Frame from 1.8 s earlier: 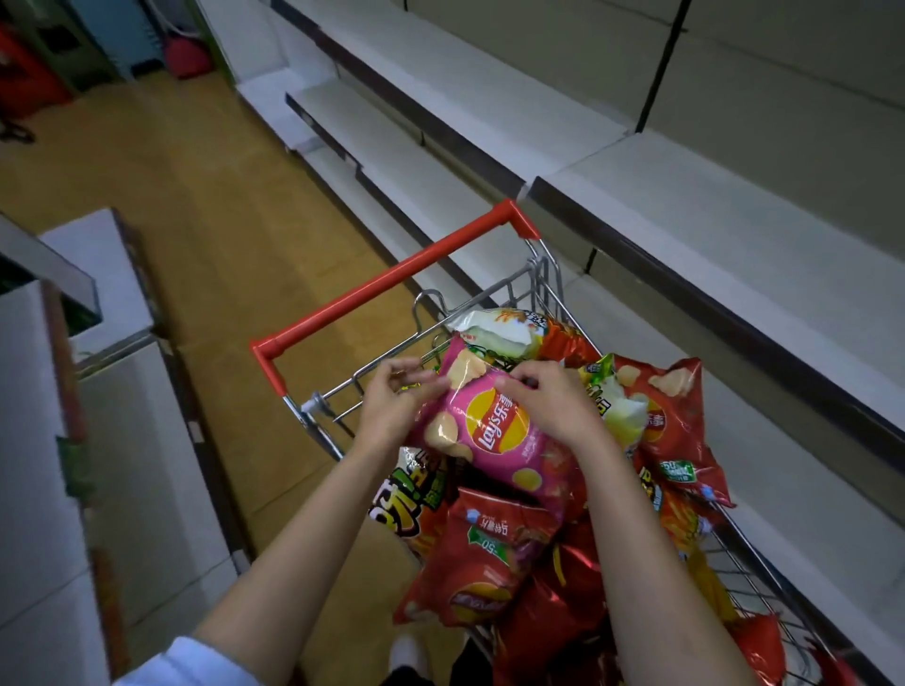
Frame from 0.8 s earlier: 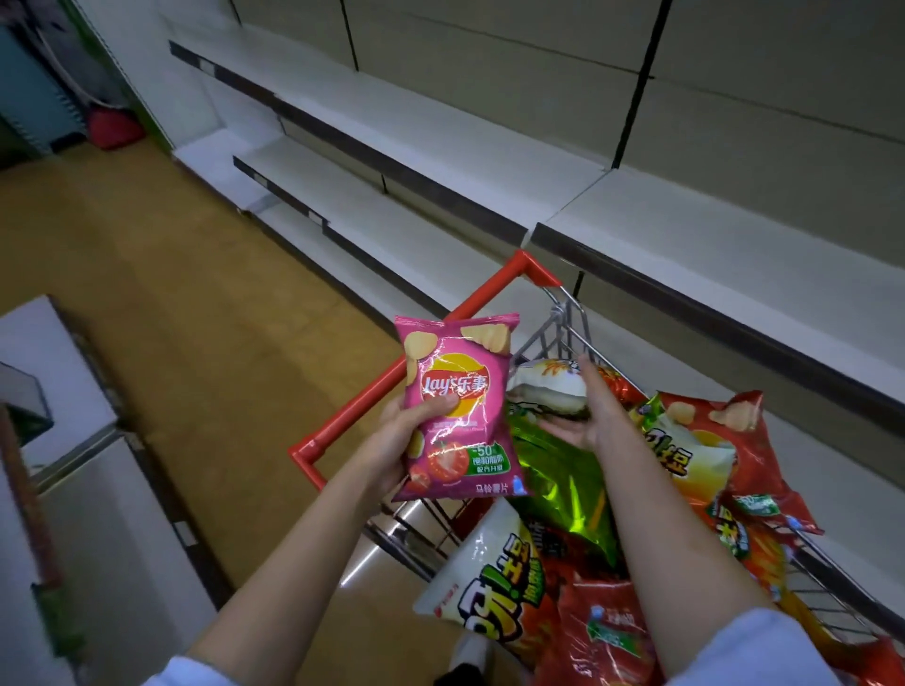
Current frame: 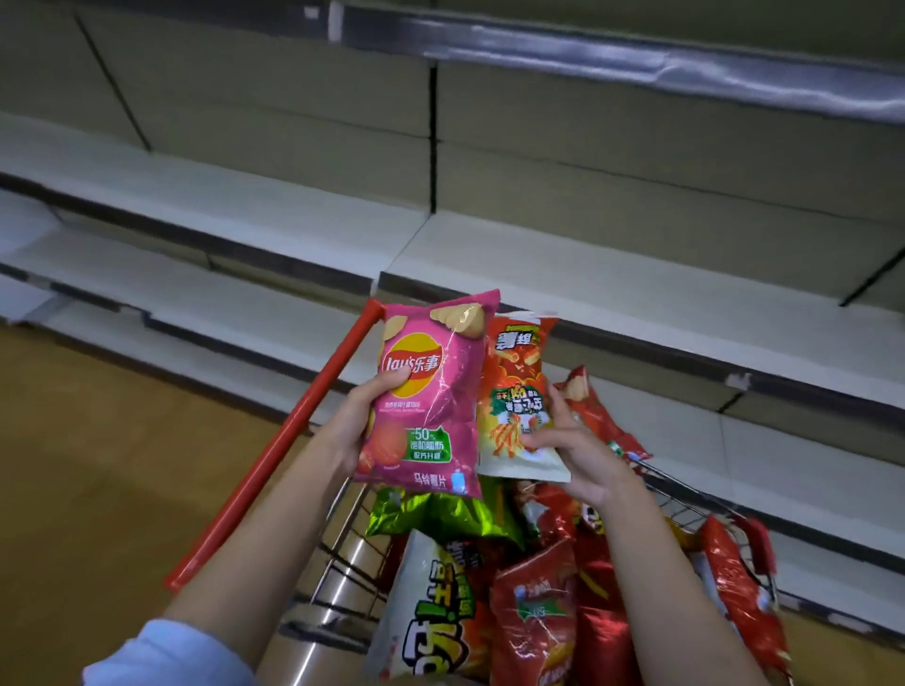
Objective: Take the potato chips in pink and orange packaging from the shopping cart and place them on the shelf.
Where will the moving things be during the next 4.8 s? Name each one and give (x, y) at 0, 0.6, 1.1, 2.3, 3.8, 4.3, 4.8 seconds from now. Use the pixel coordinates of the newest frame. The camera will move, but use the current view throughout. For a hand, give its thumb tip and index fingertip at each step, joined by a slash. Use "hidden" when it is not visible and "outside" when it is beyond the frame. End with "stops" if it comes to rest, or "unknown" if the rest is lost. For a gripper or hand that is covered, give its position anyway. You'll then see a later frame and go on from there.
pink Lay's chip bag: (427, 396) (770, 488) outside outside outside outside hidden
orange and white Ya! Tudou chip bag: (518, 396) (850, 543) outside outside outside outside hidden
left hand: (431, 379)/(431, 387) (862, 493)/(774, 465) outside outside outside outside unknown
right hand: (513, 451)/(523, 380) (842, 551)/(889, 455) outside outside outside unknown

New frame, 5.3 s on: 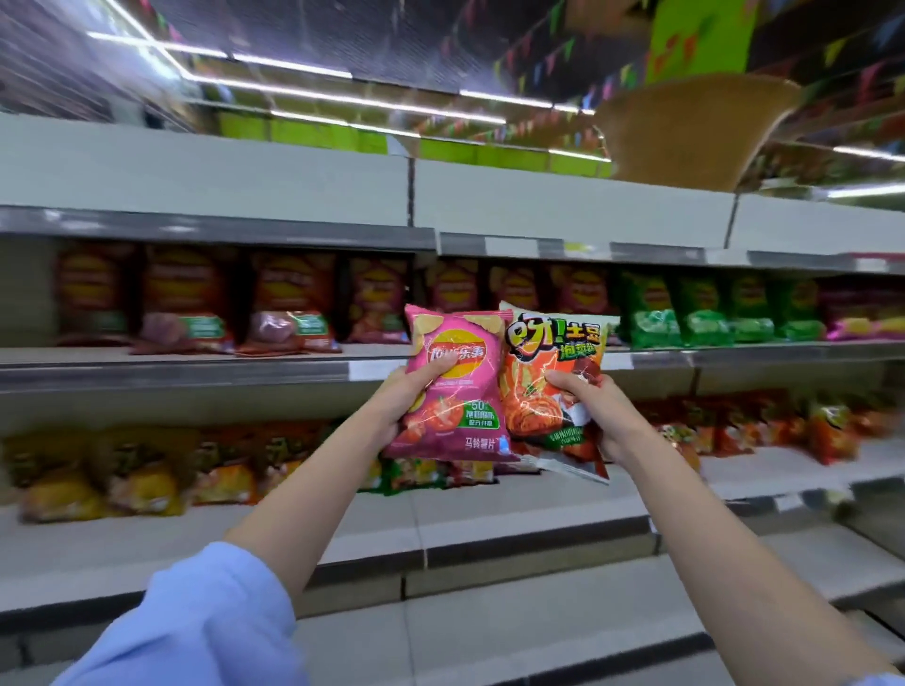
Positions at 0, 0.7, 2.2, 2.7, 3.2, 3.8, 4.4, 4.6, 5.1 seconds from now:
pink Lay's chip bag: (455, 383) (379, 324) (393, 308) stops
orange and white Ya! Tudou chip bag: (556, 390) (478, 342) (592, 386) (694, 477) (766, 491) (838, 508) outside outside outside
left hand: (459, 359)/(453, 368) (380, 301)/(376, 315) (604, 342)/(562, 361) (714, 453)/(667, 453) (784, 466)/(748, 471) (847, 490)/(824, 492) outside outside outside/(892, 425)
right hand: (541, 378)/(546, 373) (470, 326)/(484, 326) (597, 372)/(589, 363) (696, 467)/(690, 457) (769, 481)/(769, 480) (841, 502)/(847, 505) outside outside outside

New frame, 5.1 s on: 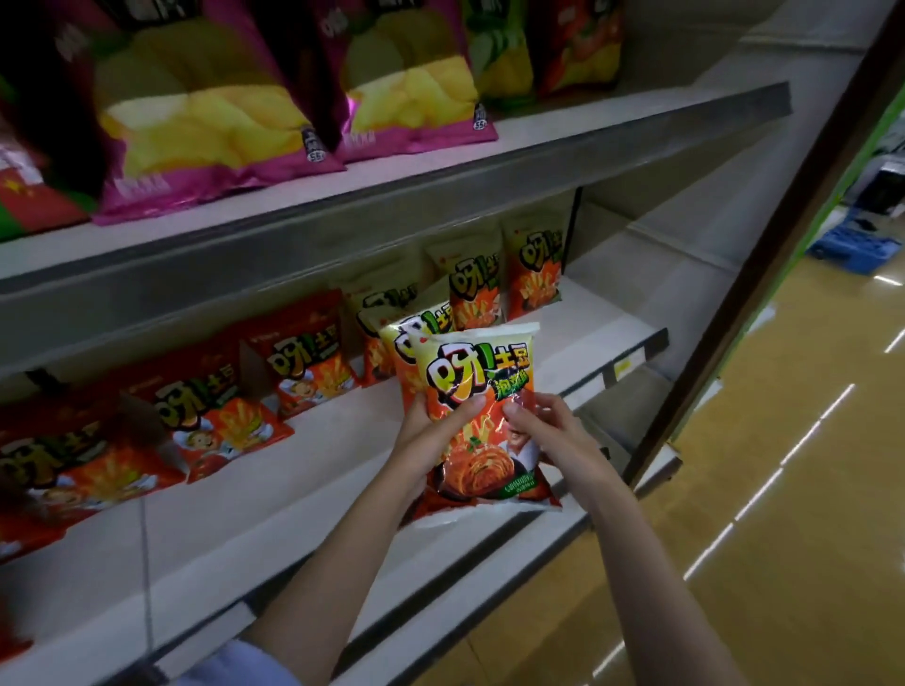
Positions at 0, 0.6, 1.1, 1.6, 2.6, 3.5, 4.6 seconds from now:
orange and white Ya! Tudou chip bag: (479, 421) (519, 343) (510, 300) (518, 297) hidden hidden hidden
left hand: (493, 395)/(459, 371) (545, 323)/(483, 315) (522, 317)/(490, 313) (493, 351)/(481, 345) unknown
right hand: (505, 403)/(518, 391) (526, 325)/(534, 317) (498, 298)/(503, 293) (504, 306)/(505, 290) outside unknown

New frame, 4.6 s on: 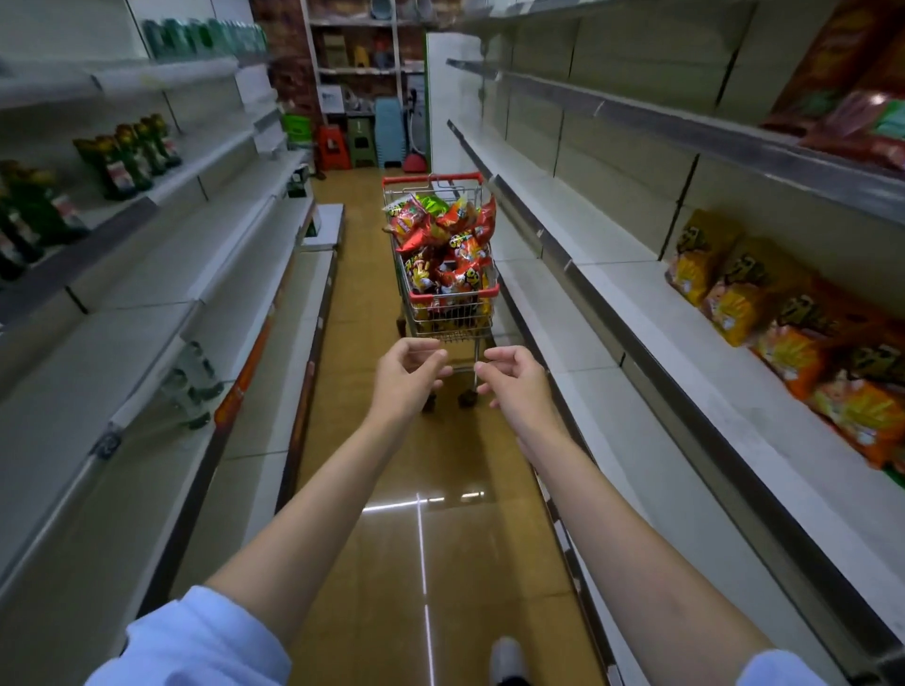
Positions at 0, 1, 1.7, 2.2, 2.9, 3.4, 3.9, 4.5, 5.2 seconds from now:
red Ya! Tudou tomato chip bag: hidden (463, 281) (463, 281) (464, 281) (458, 252) (408, 229) (392, 230) (455, 206) (496, 231)
brownish-red Lay's chip bag: (407, 222) (407, 222) (407, 222) (407, 222) (407, 222) (407, 222) (413, 213) (474, 193) (513, 228)
left hand: (442, 349)/(439, 341) (442, 251)/(442, 251) (432, 257)/(432, 258) (450, 250)/(449, 251) (461, 232)/(442, 234) (410, 203)/(406, 202) (391, 198)/(390, 206) (446, 177)/(449, 184) (478, 183)/(500, 210)
right hand: (478, 358)/(483, 349) (464, 249)/(465, 246) (446, 255)/(450, 253) (468, 254)/(480, 252) (448, 213)/(453, 213) (419, 192)/(419, 193) (418, 211)/(420, 212) (465, 198)/(477, 197) (515, 230)/(525, 229)

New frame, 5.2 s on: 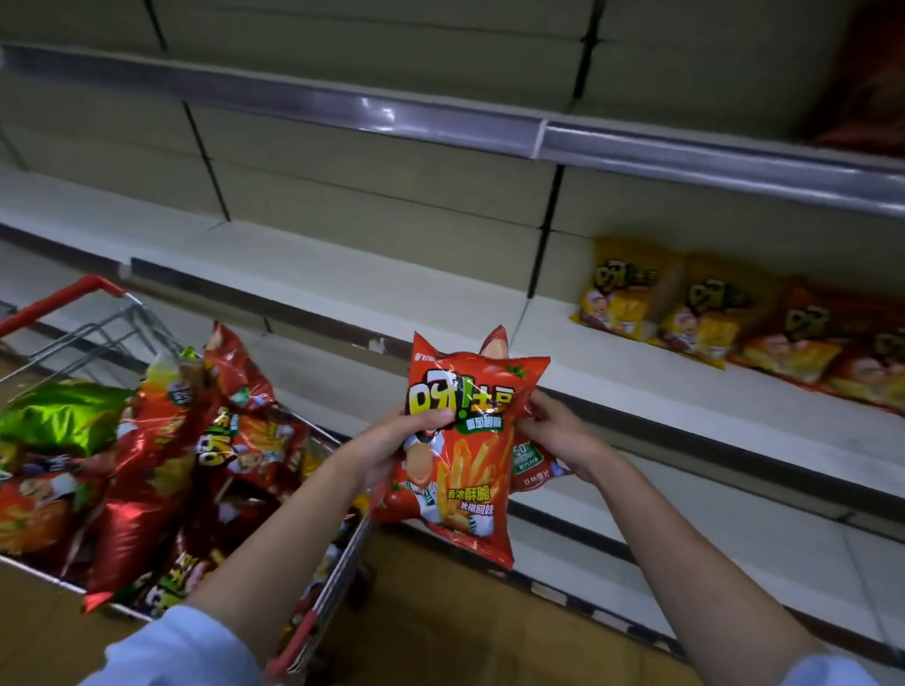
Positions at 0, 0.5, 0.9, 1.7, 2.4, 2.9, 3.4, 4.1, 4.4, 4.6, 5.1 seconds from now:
red Ya! Tudou tomato chip bag: (461, 447) (608, 338) (766, 257) (886, 154) (879, 66) outside outside outside outside outside outside
brownish-red Lay's chip bag: (520, 431) (742, 349) outside outside outside outside outside hidden hidden hidden hidden
left hand: (462, 424)/(462, 413) (610, 303)/(599, 302) (786, 204)/(746, 209) outside/(856, 118) (889, 9)/(872, 48) outside outside outside outside outside outside
right hand: (502, 424)/(499, 404) (724, 342)/(733, 325) outside outside outside outside outside outside outside outside outside

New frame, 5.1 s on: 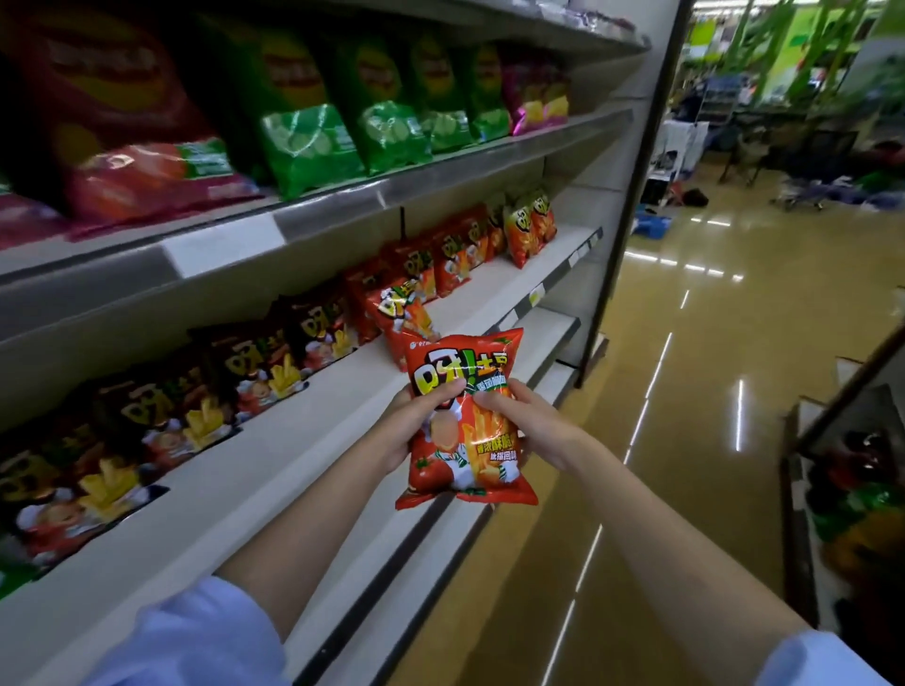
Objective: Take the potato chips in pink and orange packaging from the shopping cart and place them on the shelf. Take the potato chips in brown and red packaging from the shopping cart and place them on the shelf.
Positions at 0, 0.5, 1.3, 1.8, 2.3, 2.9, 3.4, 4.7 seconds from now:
red Ya! Tudou tomato chip bag: (462, 419) (534, 325) (468, 272) (452, 279) (441, 292) (474, 261) (473, 282) hidden
left hand: (467, 385)/(466, 379) (525, 307)/(512, 304) (406, 281)/(403, 285) (404, 310)/(373, 314) (414, 291)/(369, 310) (429, 314)/(406, 331) (406, 424)/(398, 445) unknown
right hand: (471, 394)/(480, 387) (528, 313)/(525, 310) (464, 279)/(457, 274) (444, 286)/(438, 283) (438, 291)/(430, 295) (440, 298)/(439, 296) (401, 398)/(391, 390) unknown

